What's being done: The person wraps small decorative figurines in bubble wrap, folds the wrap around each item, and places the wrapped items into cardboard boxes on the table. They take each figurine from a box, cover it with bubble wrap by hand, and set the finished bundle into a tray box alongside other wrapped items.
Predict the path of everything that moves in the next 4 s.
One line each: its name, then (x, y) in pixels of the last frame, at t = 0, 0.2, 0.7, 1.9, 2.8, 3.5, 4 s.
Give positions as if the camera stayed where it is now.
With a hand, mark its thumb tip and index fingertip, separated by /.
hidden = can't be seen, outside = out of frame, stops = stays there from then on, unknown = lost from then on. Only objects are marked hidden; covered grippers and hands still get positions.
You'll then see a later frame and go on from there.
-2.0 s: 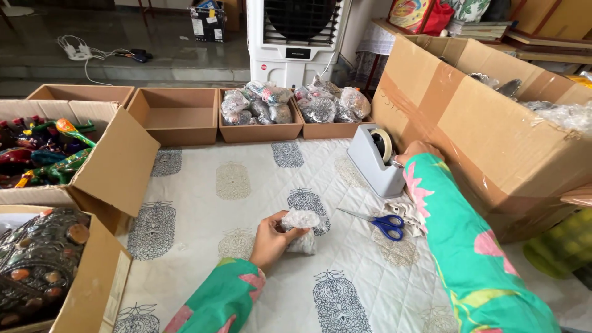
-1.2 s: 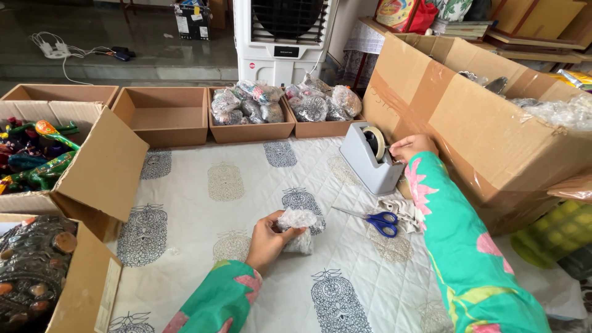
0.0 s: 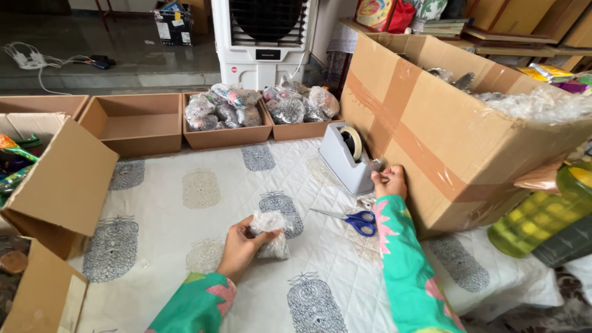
small figurine in bubble wrap: (270, 235) (266, 234) (277, 247) (282, 239) (276, 233) (279, 233) (279, 242)
strip of clear tape: (376, 171) hidden hidden hidden hidden (294, 216) (302, 234)
left hand: (276, 234)/(274, 224) (273, 230)/(270, 220) (270, 236)/(274, 228) (282, 247)/(282, 231) (266, 226)/(274, 228) (279, 241)/(279, 225) (280, 240)/(283, 231)
right hand: (373, 173)/(385, 172) (381, 171)/(390, 170) (290, 259)/(298, 242) (285, 238)/(308, 194) (283, 249)/(287, 212) (285, 243)/(298, 199) (317, 229)/(319, 219)

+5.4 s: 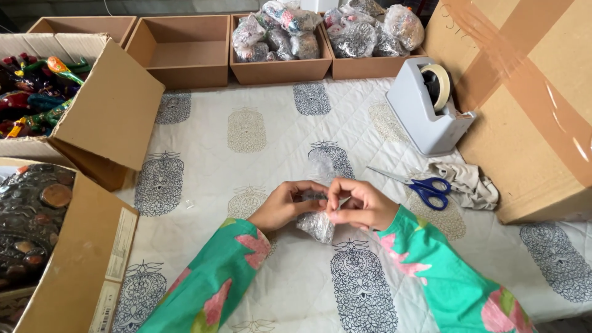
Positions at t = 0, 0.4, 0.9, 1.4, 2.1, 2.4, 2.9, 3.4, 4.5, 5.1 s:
small figurine in bubble wrap: (318, 208) (321, 204) (320, 204) (320, 202) (320, 201) (312, 191) (312, 193) (312, 199) (308, 195) (316, 198)
strip of clear tape: (328, 205) (331, 196) (327, 201) (327, 199) (327, 191) (321, 183) (315, 181) (324, 183) (314, 182) hidden
left hand: (320, 205)/(329, 192) (325, 204)/(331, 203) (323, 208)/(329, 202) (322, 206)/(326, 202) (327, 205)/(329, 202) (321, 189)/(318, 186) (318, 186)/(316, 184) (317, 187)/(316, 185) (312, 183)/(310, 183) (318, 190)/(326, 193)
right hand: (334, 218)/(339, 208) (337, 192)/(345, 186) (332, 196)/(339, 191) (330, 199)/(338, 193) (342, 181)/(340, 173) (345, 173)/(337, 171) (342, 173)/(332, 174) (343, 175)/(340, 175) (315, 243)/(318, 180) (320, 212)/(328, 160)

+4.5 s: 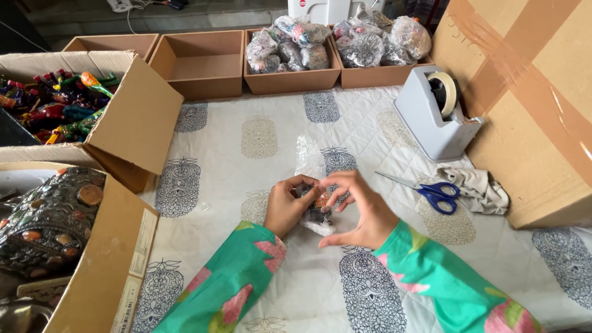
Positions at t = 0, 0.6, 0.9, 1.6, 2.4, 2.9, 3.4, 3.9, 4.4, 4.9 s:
small figurine in bubble wrap: (315, 199) (323, 201) (332, 205) (329, 206) (329, 205) (328, 208) (327, 208) (326, 206) (323, 198) (323, 199)
left hand: (320, 187)/(318, 187) (325, 193)/(333, 197) (336, 212)/(339, 194) (334, 213)/(338, 197) (332, 209)/(336, 192) (332, 213)/(338, 200) (331, 214)/(338, 200) (329, 216)/(338, 193) (325, 211)/(329, 184) (326, 210)/(328, 183)
right hand: (321, 244)/(325, 183) (327, 215)/(334, 164) (339, 195)/(349, 156) (337, 214)/(333, 163) (349, 215)/(343, 210) (343, 216)/(342, 201) (341, 222)/(343, 205) (341, 220)/(351, 196) (341, 205)/(340, 177) (342, 206)/(337, 185)

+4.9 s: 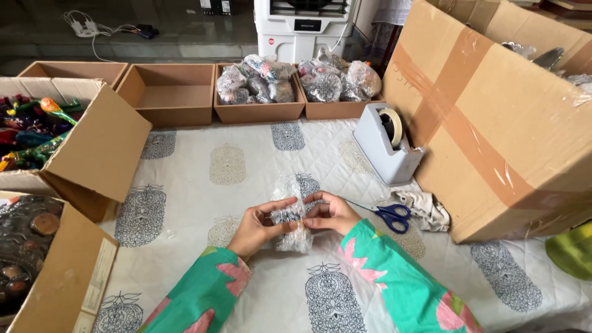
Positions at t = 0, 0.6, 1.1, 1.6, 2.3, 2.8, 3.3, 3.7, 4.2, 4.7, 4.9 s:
small figurine in bubble wrap: (291, 216) (288, 213) (291, 213) (289, 211) (288, 211) (287, 213) (287, 206) (284, 206) (294, 212) (298, 216) (300, 212)
left hand: (294, 227)/(296, 201) (296, 225)/(293, 196) (298, 225)/(295, 195) (298, 217)/(286, 177) (297, 217)/(288, 178) (293, 215)/(283, 175) (296, 214)/(257, 169) (293, 214)/(249, 174) (297, 220)/(258, 174) (290, 211)/(273, 185) (288, 208)/(266, 179)
right hand: (309, 222)/(305, 203) (306, 218)/(304, 206) (301, 214)/(301, 199) (316, 215)/(337, 186) (327, 309)/(338, 274) unknown

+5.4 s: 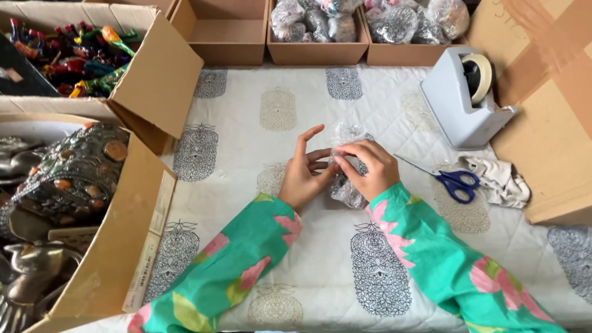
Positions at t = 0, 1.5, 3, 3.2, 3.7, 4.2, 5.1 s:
left hand: (339, 167)/(318, 127) (335, 165)/(347, 151) (339, 166)/(336, 156) (344, 172)/(338, 162) (343, 170)/(337, 168) (346, 173)/(339, 172) (341, 164)/(338, 158)
right hand: (341, 157)/(340, 149) (373, 138)/(371, 140) (357, 148)/(353, 151) (353, 152)/(349, 154) (374, 135)/(373, 136) (376, 137)/(376, 138) (366, 136)/(373, 136)

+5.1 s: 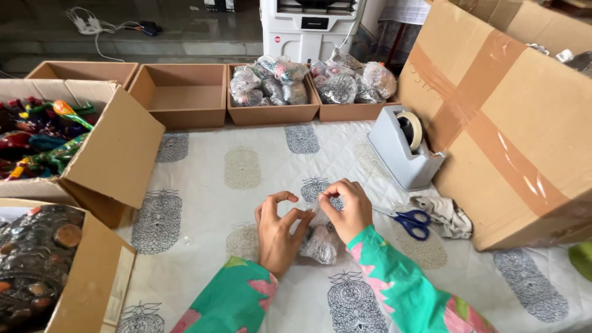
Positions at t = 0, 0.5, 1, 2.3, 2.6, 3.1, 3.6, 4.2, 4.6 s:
small figurine in bubble wrap: (320, 236) (314, 229) (314, 229) (302, 225) (306, 224) (307, 214) (313, 215) (313, 232) (303, 226)
left hand: (309, 221)/(305, 216) (306, 214)/(280, 182) (301, 215)/(280, 191) (306, 221)/(284, 197) (299, 214)/(280, 190) (315, 234)/(282, 184) (319, 236)/(305, 201) (305, 224)/(306, 204) (300, 227)/(303, 208)
right hand: (327, 192)/(333, 191) (400, 158)/(399, 159) outside (312, 229)/(306, 213) (305, 221)/(309, 188) (313, 213)/(309, 203) (323, 207)/(316, 194) (321, 219)/(313, 216) (315, 233)/(306, 194)

